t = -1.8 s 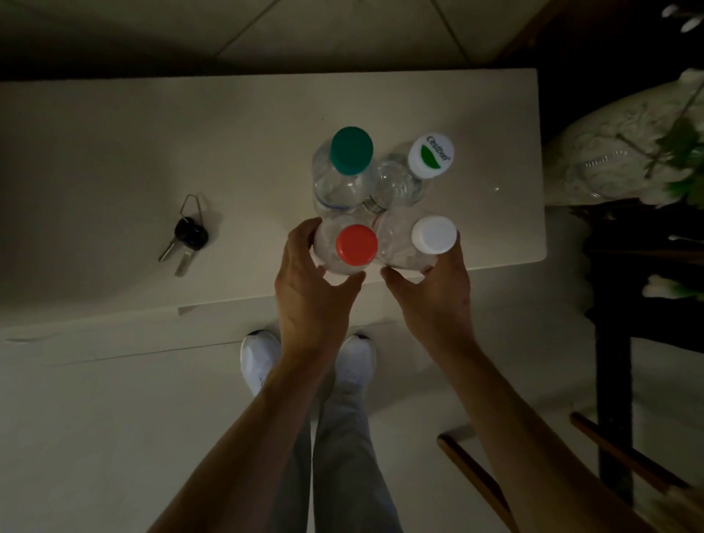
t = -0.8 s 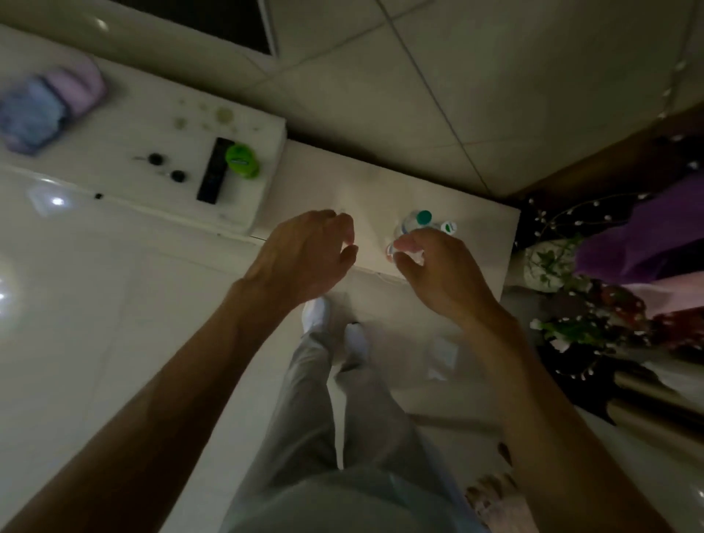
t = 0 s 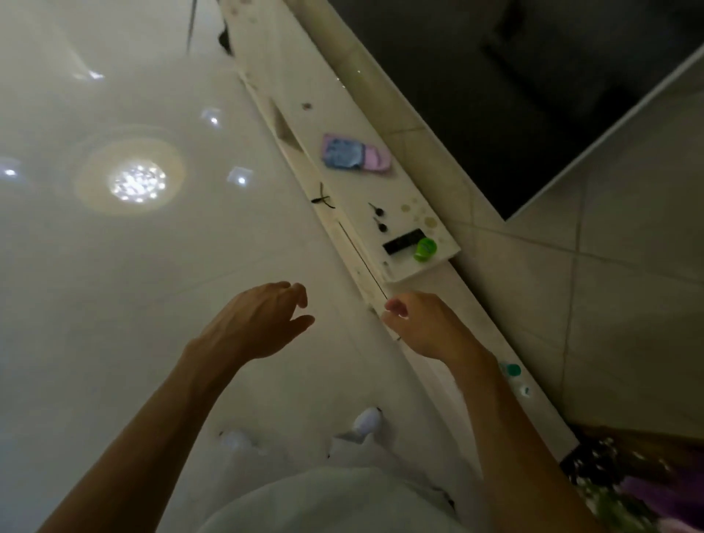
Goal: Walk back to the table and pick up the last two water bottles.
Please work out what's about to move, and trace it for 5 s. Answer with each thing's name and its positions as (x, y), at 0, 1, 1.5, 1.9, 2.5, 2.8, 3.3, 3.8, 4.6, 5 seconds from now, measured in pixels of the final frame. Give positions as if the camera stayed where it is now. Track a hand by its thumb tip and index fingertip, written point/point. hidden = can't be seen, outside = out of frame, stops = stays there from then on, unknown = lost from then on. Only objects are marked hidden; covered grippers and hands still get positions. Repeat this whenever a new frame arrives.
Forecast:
left hand: (316, 314)/(308, 297) outside outside outside outside outside outside outside outside outside
right hand: (384, 310)/(387, 301) outside outside outside outside outside outside outside outside outside

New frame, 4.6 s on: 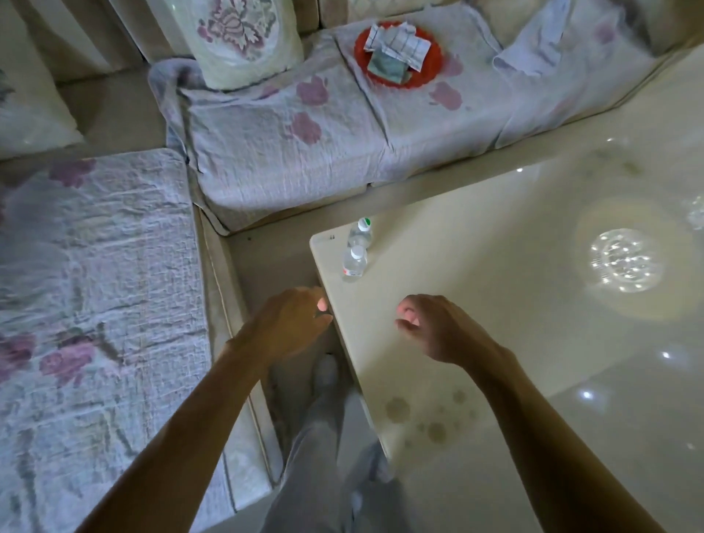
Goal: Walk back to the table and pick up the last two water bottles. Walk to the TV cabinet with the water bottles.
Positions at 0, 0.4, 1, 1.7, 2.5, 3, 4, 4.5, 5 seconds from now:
small clear bottle with white cap: (354, 263) (354, 263) (351, 265) (338, 287) (587, 466) outside outside outside hidden
green-label bottle with white and green cap: (361, 235) (361, 235) (360, 235) (398, 268) outside outside hidden hidden hidden
left hand: (332, 310)/(327, 301) (344, 283)/(335, 260) (359, 275)/(345, 251) (349, 302)/(337, 270) (595, 530)/(641, 469) outside outside unknown
right hand: (395, 319)/(401, 311) (374, 271)/(377, 266) (355, 262)/(373, 234) (378, 283)/(403, 271) outside outside outside outside unknown

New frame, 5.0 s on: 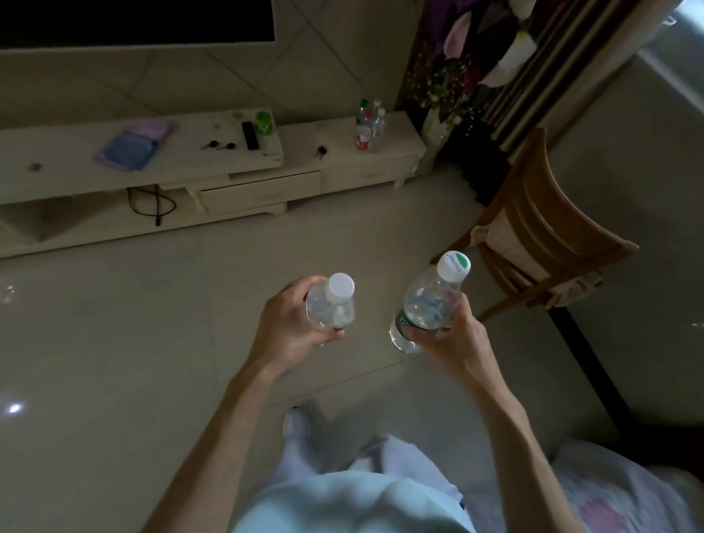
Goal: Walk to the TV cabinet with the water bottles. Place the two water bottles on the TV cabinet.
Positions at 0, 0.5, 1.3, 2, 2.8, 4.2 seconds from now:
small clear bottle with white cap: (330, 304) (351, 237) (398, 129) (361, 59) (362, 84) (352, 120)
green-label bottle with white and green cap: (427, 304) (424, 241) (435, 136) (392, 62) (385, 79) (390, 125)
left hand: (345, 336)/(328, 284) (365, 263)/(349, 224) (414, 146)/(393, 120) (371, 67)/(359, 55) (373, 88)/(357, 81) (359, 124)/(349, 115)
right hand: (401, 328)/(432, 292) (404, 259)/(429, 236) (425, 150)/(437, 135) (383, 68)/(396, 60) (381, 86)/(384, 79) (386, 132)/(389, 124)

